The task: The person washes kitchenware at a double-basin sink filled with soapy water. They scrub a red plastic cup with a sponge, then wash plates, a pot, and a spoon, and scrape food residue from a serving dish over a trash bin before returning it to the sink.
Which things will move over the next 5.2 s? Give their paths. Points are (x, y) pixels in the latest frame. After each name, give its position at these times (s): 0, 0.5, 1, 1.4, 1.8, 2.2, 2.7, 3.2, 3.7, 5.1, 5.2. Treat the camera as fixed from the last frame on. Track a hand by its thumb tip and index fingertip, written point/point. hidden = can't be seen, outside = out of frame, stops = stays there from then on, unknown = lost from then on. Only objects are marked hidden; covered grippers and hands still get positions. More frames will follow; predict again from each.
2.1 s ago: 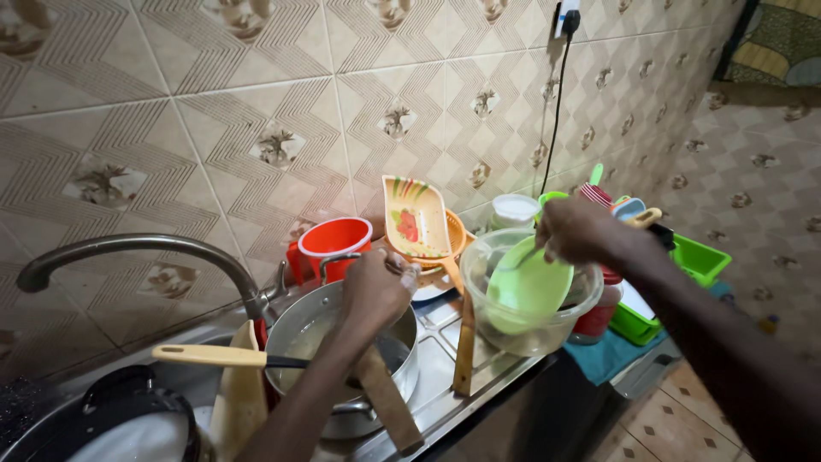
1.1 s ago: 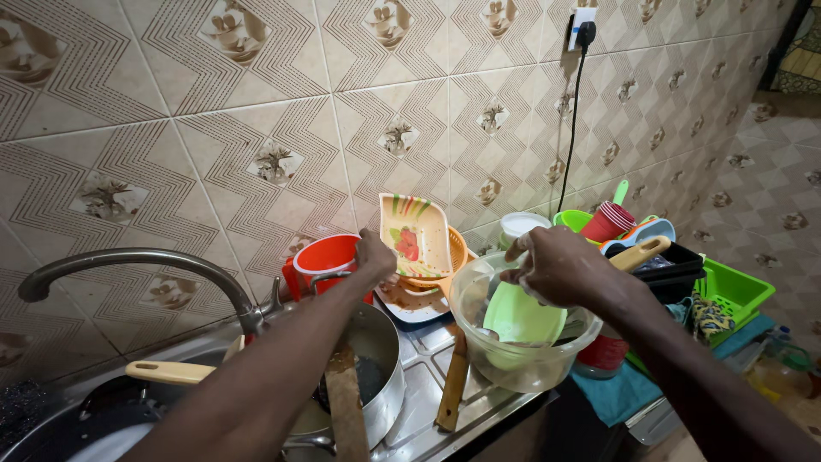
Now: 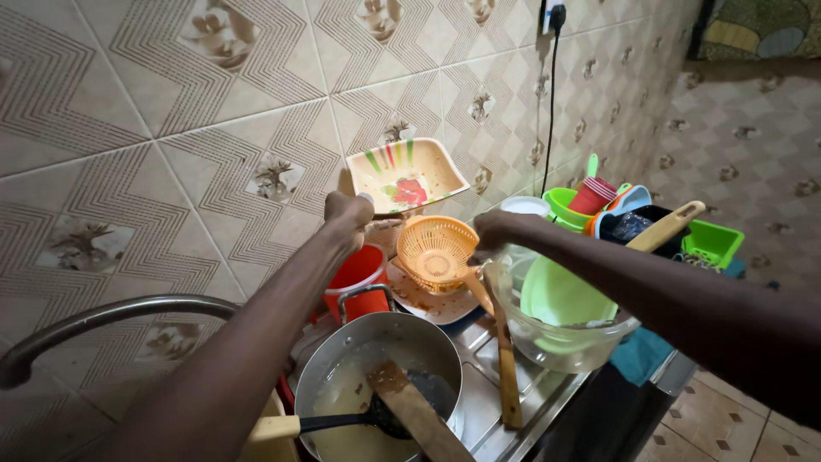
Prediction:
cream floral serving dish: (407, 177) (405, 173) (392, 180) (382, 200) (392, 214) (391, 226) (382, 216) (377, 206) (392, 205) (455, 266) (456, 267)
orange plastic strainer: (439, 253) (434, 255) (461, 198) (460, 171) (422, 158) (392, 196) (365, 193) (358, 181) (372, 182) (446, 246) (448, 247)
cream floral serving dish with food residue: (434, 287) (434, 287) (434, 287) (434, 287) (434, 287) (434, 287) (434, 287) (460, 264) (461, 248) (577, 148) (579, 139)
dirty white square plate: (434, 302) (434, 302) (434, 302) (434, 302) (434, 302) (434, 302) (434, 302) (434, 302) (439, 294) (547, 185) (545, 177)
food scraps with white lump: hidden hidden (453, 269) (453, 269) (453, 269) (453, 269) (453, 269) (447, 267) (446, 253) (569, 154) (568, 146)
left hand: (366, 202)/(364, 207) (363, 196)/(362, 195) (353, 204)/(350, 207) (346, 221)/(340, 225) (360, 228)/(356, 232) (359, 225)/(366, 227) (325, 226)/(339, 229) (316, 219)/(331, 222) (333, 217)/(344, 216) (426, 262)/(427, 259) (430, 263)/(432, 262)
right hand: (473, 261)/(481, 250) (461, 259)/(463, 265) (485, 206)/(480, 210) (491, 180)/(483, 185) (466, 162)/(460, 180) (442, 181)/(442, 200) (470, 240)/(472, 250) (477, 261)/(471, 270) (473, 245)/(469, 253) (580, 154)/(568, 165) (580, 149)/(566, 161)

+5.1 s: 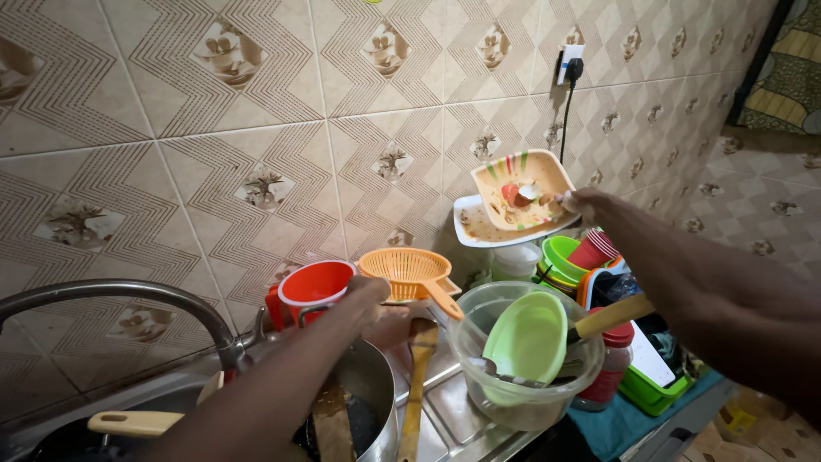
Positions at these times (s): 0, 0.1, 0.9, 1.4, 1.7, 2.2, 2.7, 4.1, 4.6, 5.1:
cream floral serving dish with food residue: (523, 190) (524, 182) (428, 156) (194, 311) outside hidden hidden hidden hidden outside
dirty white square plate: (508, 222) (507, 213) (429, 206) (198, 394) outside hidden hidden hidden outside (337, 442)
food scraps with white lump: (526, 194) (525, 186) (436, 161) (226, 313) outside hidden hidden hidden hidden outside
left hand: (385, 286)/(389, 283) (390, 288)/(394, 286) (317, 215)/(363, 204) outside/(78, 403) outside unknown
right hand: (558, 193)/(546, 203) (557, 188)/(544, 198) (459, 164)/(456, 174) (271, 270)/(266, 289) outside outside unknown

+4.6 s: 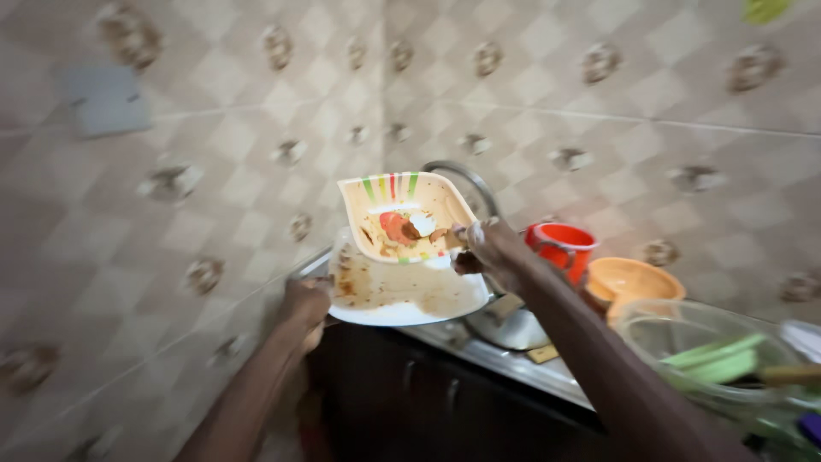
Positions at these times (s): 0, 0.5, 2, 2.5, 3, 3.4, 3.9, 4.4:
cream floral serving dish with food residue: (407, 218) (552, 215) outside outside outside outside outside outside
dirty white square plate: (402, 285) (527, 281) hidden hidden hidden hidden hidden hidden
food scraps with white lump: (419, 227) (562, 223) outside outside outside outside outside outside
left hand: (332, 285)/(341, 279) (470, 254)/(475, 256) outside outside outside outside outside outside
right hand: (463, 222)/(457, 239) (610, 225)/(597, 244) outside outside outside outside outside outside

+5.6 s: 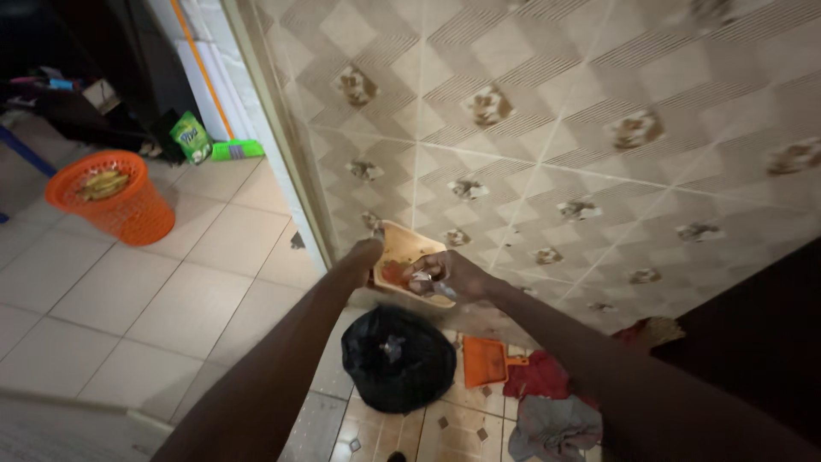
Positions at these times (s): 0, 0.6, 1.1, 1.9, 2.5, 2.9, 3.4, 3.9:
cream floral serving dish with food residue: (410, 263) (344, 273) (407, 293) (448, 268) (380, 280) (357, 274) (437, 263) outside
left hand: (382, 239)/(389, 251) (315, 253)/(315, 262) (368, 267)/(372, 277) (416, 241)/(418, 247) (346, 260)/(349, 271) (326, 256)/(325, 269) (401, 230)/(410, 246) outside
right hand: (428, 287)/(405, 276) (437, 274)/(432, 274) (461, 287)/(449, 275) (456, 276)/(448, 263) (452, 261)/(445, 250) (429, 265)/(428, 252) (500, 250)/(488, 240) outside

